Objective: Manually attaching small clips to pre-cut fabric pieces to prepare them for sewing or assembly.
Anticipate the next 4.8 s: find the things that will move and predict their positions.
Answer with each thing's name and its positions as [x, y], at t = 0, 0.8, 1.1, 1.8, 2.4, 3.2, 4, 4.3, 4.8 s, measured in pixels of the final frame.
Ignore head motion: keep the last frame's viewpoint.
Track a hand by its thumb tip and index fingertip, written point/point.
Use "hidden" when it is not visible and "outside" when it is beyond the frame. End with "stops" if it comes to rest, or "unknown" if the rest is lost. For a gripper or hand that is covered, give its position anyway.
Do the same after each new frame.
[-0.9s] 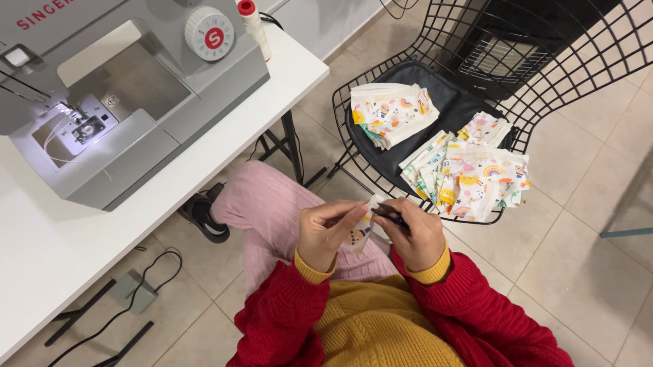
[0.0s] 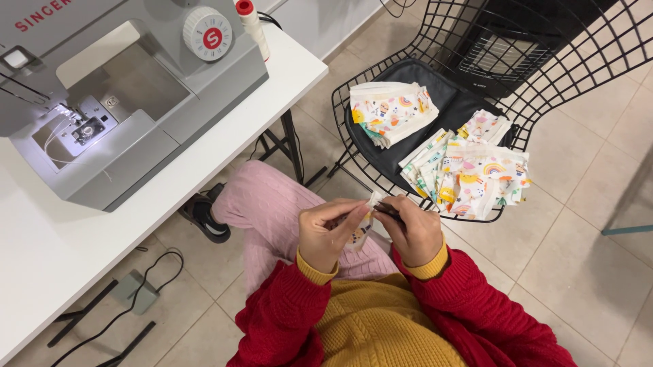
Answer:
dark thread snips: [390, 212] [383, 219] [383, 220] [398, 221] [398, 222] [399, 225] [395, 206] [401, 114] [439, 107]
white rainbow-print fabric piece: [360, 226] [356, 221] [354, 221] [360, 222] [361, 226] [362, 236] [359, 225] [354, 138] [383, 103]
left hand: [365, 210]/[367, 203] [365, 212]/[367, 206] [363, 213]/[366, 205] [367, 215]/[368, 203] [370, 219]/[370, 209] [372, 222]/[373, 212] [369, 207]/[366, 193] [317, 178]/[317, 165] [314, 181]/[318, 170]
right hand: [376, 215]/[383, 204] [392, 218]/[371, 227] [389, 224]/[374, 225] [385, 231]/[382, 218] [385, 230]/[378, 223] [385, 230]/[384, 229] [378, 217]/[383, 205] [386, 114]/[385, 117] [429, 95]/[436, 93]

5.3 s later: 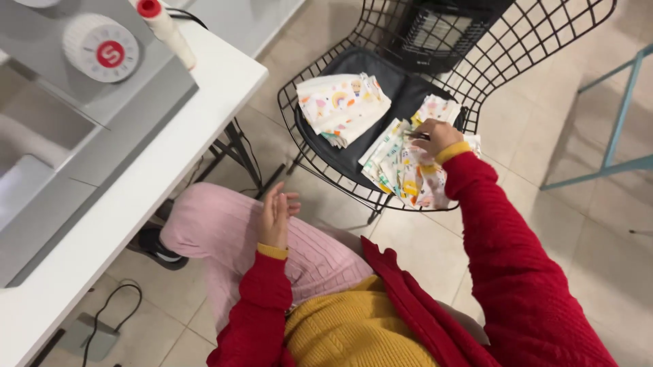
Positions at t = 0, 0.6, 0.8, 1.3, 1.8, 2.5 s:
dark thread snips: [419, 136] [430, 126] [445, 131] [404, 199] [406, 216] [380, 230]
white rainbow-print fabric piece: [441, 163] [432, 154] [438, 161] [360, 234] [361, 251] [352, 251]
left hand: [279, 194]/[282, 181] [287, 195]/[291, 184] [305, 191]/[302, 176] [372, 209]/[358, 176] [361, 222]/[366, 218] [347, 224]/[354, 213]
right hand: [415, 143]/[416, 131] [426, 127]/[428, 118] [435, 134]/[442, 128] [390, 202]/[394, 195] [383, 214]/[381, 204] [367, 242]/[374, 229]

